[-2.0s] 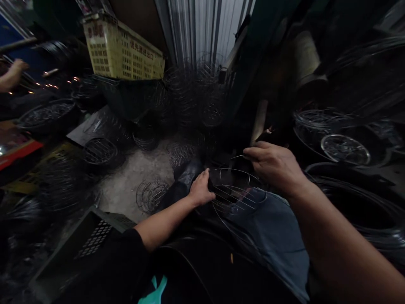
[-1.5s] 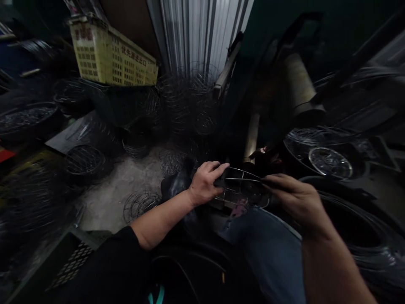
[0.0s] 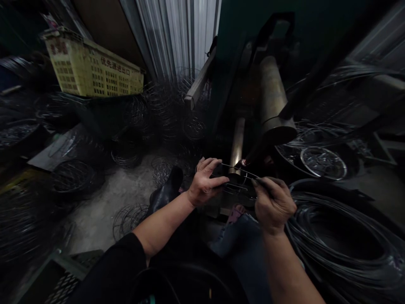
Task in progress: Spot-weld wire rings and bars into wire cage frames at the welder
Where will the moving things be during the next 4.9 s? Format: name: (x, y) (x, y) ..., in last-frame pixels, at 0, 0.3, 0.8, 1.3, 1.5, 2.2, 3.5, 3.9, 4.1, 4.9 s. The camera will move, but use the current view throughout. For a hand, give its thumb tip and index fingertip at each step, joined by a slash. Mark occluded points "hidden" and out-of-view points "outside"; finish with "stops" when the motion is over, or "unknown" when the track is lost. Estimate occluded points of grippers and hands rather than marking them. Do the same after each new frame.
left hand: (226, 186)/(228, 180) (227, 182)/(226, 176) (226, 175)/(227, 170) (223, 182)/(223, 170) (232, 197)/(230, 179) (240, 188)/(229, 172) (227, 167)/(228, 169) (230, 188)/(228, 172) (237, 196)/(230, 171) (236, 191)/(227, 166)
right hand: (256, 180)/(256, 181) (255, 175)/(255, 176) (256, 168)/(256, 169) (267, 178)/(272, 173) (270, 182)/(273, 179) (250, 184)/(249, 187) (252, 179)/(250, 180) (262, 209)/(266, 205) (263, 214)/(263, 211) (255, 195)/(260, 191)

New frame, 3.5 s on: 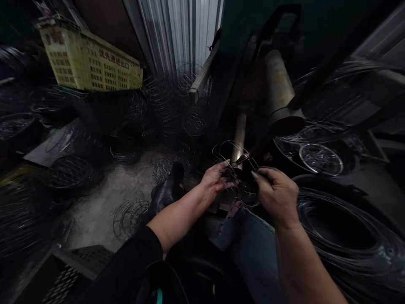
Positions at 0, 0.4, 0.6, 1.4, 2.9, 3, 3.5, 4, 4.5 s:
round wire cage frame: (235, 171) (244, 173) (246, 177) (241, 173) (237, 172) (238, 171) (235, 173) (237, 171) (245, 176)
left hand: (229, 161)/(230, 164) (232, 182)/(229, 167) (238, 189)/(232, 166) (238, 184)/(229, 160) (228, 166)/(225, 166) (229, 167)/(226, 167) (222, 163)/(222, 170) (221, 163)/(224, 171) (243, 194)/(238, 173)
right hand: (255, 172)/(252, 174) (264, 201)/(267, 198) (265, 206)/(264, 204) (258, 187)/(262, 184) (261, 176)/(256, 175) (260, 175)/(256, 175) (261, 191)/(257, 188) (258, 173)/(254, 174) (266, 206)/(264, 204)

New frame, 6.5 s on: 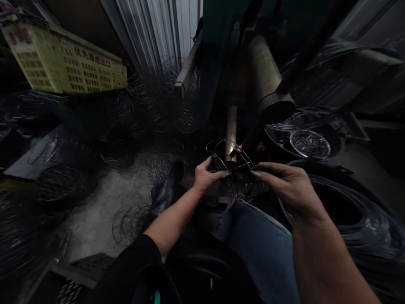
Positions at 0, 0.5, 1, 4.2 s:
round wire cage frame: (232, 167) (234, 165) (236, 168) (125, 193)
left hand: (229, 174)/(220, 157) (231, 166)/(224, 157) (233, 169)/(226, 160) (131, 227)/(139, 212)
right hand: (253, 173)/(253, 169) (245, 159)/(249, 153) unknown

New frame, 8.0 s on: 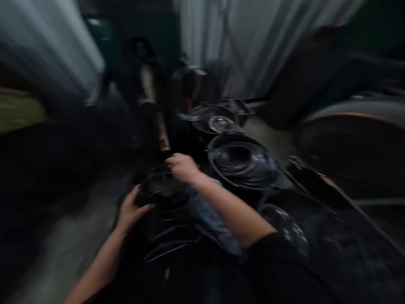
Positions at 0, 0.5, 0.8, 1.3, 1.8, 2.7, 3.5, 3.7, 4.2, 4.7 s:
round wire cage frame: (163, 193) (153, 171) (159, 168) (163, 161) (165, 153) (161, 154) (163, 157) stops
left hand: (154, 202)/(144, 185) (141, 183)/(134, 161) (154, 177)/(148, 159) (158, 168)/(156, 158) (162, 157)/(158, 150) (162, 167)/(157, 157) (172, 167)/(158, 157) (170, 164)/(157, 153) (172, 163)/(159, 153) (167, 163)/(159, 155)
right hand: (166, 170)/(163, 171) (154, 153)/(157, 155) (162, 160)/(166, 160) (169, 153)/(172, 154) (169, 143)/(173, 144) unknown

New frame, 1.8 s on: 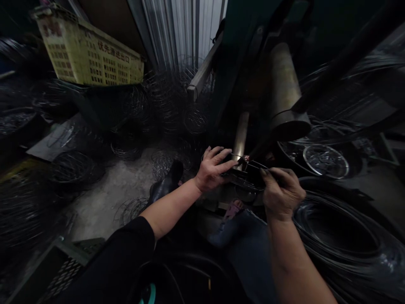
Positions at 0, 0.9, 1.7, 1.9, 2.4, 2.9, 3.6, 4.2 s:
round wire cage frame: (244, 175) (240, 175) (237, 176) (236, 174) (237, 174) (238, 176) (243, 175) (237, 173)
left hand: (235, 176)/(234, 163) (232, 191)/(232, 176) (237, 190)/(227, 167) (238, 186)/(227, 163) (241, 186)/(229, 163) (237, 186)/(227, 165) (236, 179)/(228, 169) (227, 169)/(225, 169)

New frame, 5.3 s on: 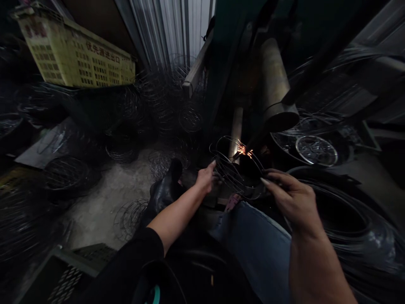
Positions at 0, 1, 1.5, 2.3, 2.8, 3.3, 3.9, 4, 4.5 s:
left hand: (217, 162)/(218, 166) (235, 179)/(227, 159) (236, 176)/(226, 156) (236, 177)/(226, 156) (237, 177)/(228, 156) (236, 177)/(228, 156) (234, 175)/(222, 156) stops
right hand: (264, 182)/(263, 180) (249, 171)/(251, 167) (249, 169)/(251, 165) (264, 193)/(266, 188) (263, 198)/(261, 196) (265, 199)/(262, 199) (262, 187)/(259, 184) (261, 188)/(257, 184) (263, 190)/(259, 188)

